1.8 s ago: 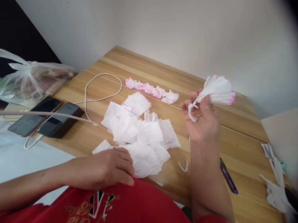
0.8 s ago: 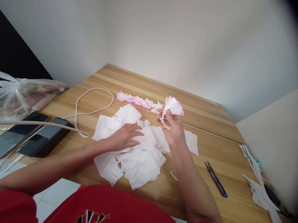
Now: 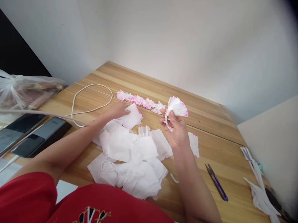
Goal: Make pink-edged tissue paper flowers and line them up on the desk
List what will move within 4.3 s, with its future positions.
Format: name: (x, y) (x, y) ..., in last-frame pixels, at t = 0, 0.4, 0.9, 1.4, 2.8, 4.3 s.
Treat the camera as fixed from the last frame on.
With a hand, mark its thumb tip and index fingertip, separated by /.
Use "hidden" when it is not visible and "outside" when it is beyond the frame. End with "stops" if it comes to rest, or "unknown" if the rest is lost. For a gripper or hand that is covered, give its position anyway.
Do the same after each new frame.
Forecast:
pink-edged tissue paper flower: (176, 108) (184, 106) (189, 106) (179, 106) (165, 109) (159, 106)
large pink-edged tissue sheet: (131, 116) (132, 159) (120, 170) (111, 173) (113, 153) (113, 153)
left hand: (130, 111)/(128, 110) (137, 148)/(132, 144) (148, 157)/(151, 142) (144, 170)/(151, 154) (99, 132)/(99, 134) (162, 115)/(156, 118)
right hand: (171, 111)/(167, 110) (177, 109)/(174, 108) (181, 109)/(178, 106) (173, 110)/(169, 108) (159, 113)/(157, 112) (153, 112)/(154, 108)

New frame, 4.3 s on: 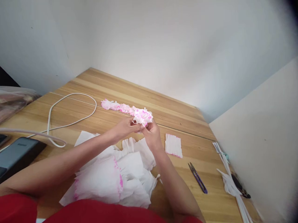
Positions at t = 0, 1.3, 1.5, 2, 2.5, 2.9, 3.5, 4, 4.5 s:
pink-edged tissue paper flower: (143, 118) (150, 111) (144, 110) (142, 112) (141, 107) (142, 107) (141, 107) (146, 109) (144, 109)
left hand: (146, 126)/(141, 129) (143, 113)/(141, 100) (144, 115)/(145, 110) (143, 111)/(142, 107) (139, 105)/(140, 112) (139, 105)/(144, 112) (144, 110)/(142, 111) (141, 112)/(142, 113) (141, 110)/(137, 114)
right hand: (138, 124)/(140, 119) (152, 112)/(152, 113) (148, 112)/(147, 114) (147, 114)/(149, 112) (147, 115)/(148, 110) (145, 117)/(145, 113) (146, 118)/(141, 116) (153, 112)/(147, 110) (150, 114)/(145, 115)

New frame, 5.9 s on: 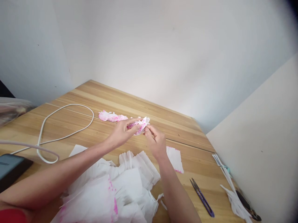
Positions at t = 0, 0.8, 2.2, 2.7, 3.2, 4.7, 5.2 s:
left hand: (141, 126)/(143, 120) (137, 118)/(137, 121) (140, 117)/(140, 117) (144, 120)/(148, 118) (144, 123)/(145, 119) (143, 123)/(141, 123) (143, 124)/(141, 123)
right hand: (146, 129)/(141, 132) (148, 125)/(143, 127) (153, 126)/(156, 117) (151, 124)/(148, 118) (148, 126)/(146, 117) (154, 124)/(146, 124) (154, 124)/(148, 126)

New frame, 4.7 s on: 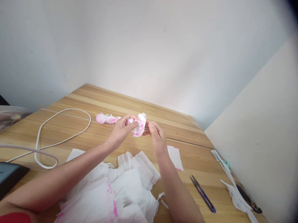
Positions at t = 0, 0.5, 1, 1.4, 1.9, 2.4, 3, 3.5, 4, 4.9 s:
pink-edged tissue paper flower: (139, 125) (139, 124) (140, 124) (140, 121) (140, 122) (141, 123) (136, 136) (136, 133) (142, 124) (145, 129)
left hand: (138, 123)/(137, 123) (138, 123)/(136, 123) (137, 122)/(135, 122) (144, 127)/(141, 117) (137, 122)/(135, 122) (138, 122)/(136, 122) (132, 139)/(132, 139) (134, 129)/(130, 131) (140, 125)/(139, 120) (139, 128)/(143, 119)
right hand: (149, 123)/(142, 123) (150, 123)/(144, 126) (149, 122)/(145, 127) (144, 125)/(141, 128) (148, 122)/(145, 125) (143, 125)/(141, 127) (140, 132)/(138, 136) (138, 138)/(137, 131) (144, 127)/(145, 118) (149, 127)/(146, 128)

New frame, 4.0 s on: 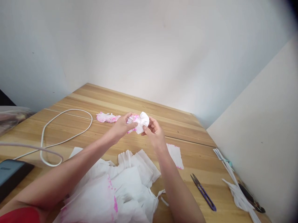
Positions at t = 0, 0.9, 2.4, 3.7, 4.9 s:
left hand: (139, 123)/(138, 119) (138, 126)/(142, 118) (139, 123)/(138, 123) (142, 126)/(141, 131) (140, 126)/(140, 130)
right hand: (143, 125)/(144, 117) (148, 125)/(145, 126) (145, 129)/(144, 121) (147, 126)/(142, 124) (144, 128)/(141, 128)

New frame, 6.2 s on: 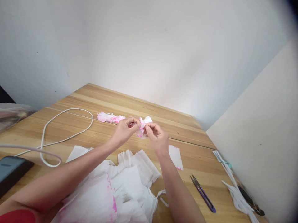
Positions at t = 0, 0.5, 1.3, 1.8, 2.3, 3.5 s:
left hand: (142, 124)/(140, 127) (141, 124)/(141, 127) (146, 125)/(142, 126) (145, 128)/(141, 131) (142, 123)/(137, 127) (142, 131)/(143, 130)
right hand: (146, 127)/(144, 127) (149, 124)/(145, 125) (149, 123)/(146, 126) (150, 123)/(147, 126) (155, 121)/(149, 123) (146, 128)/(146, 133)

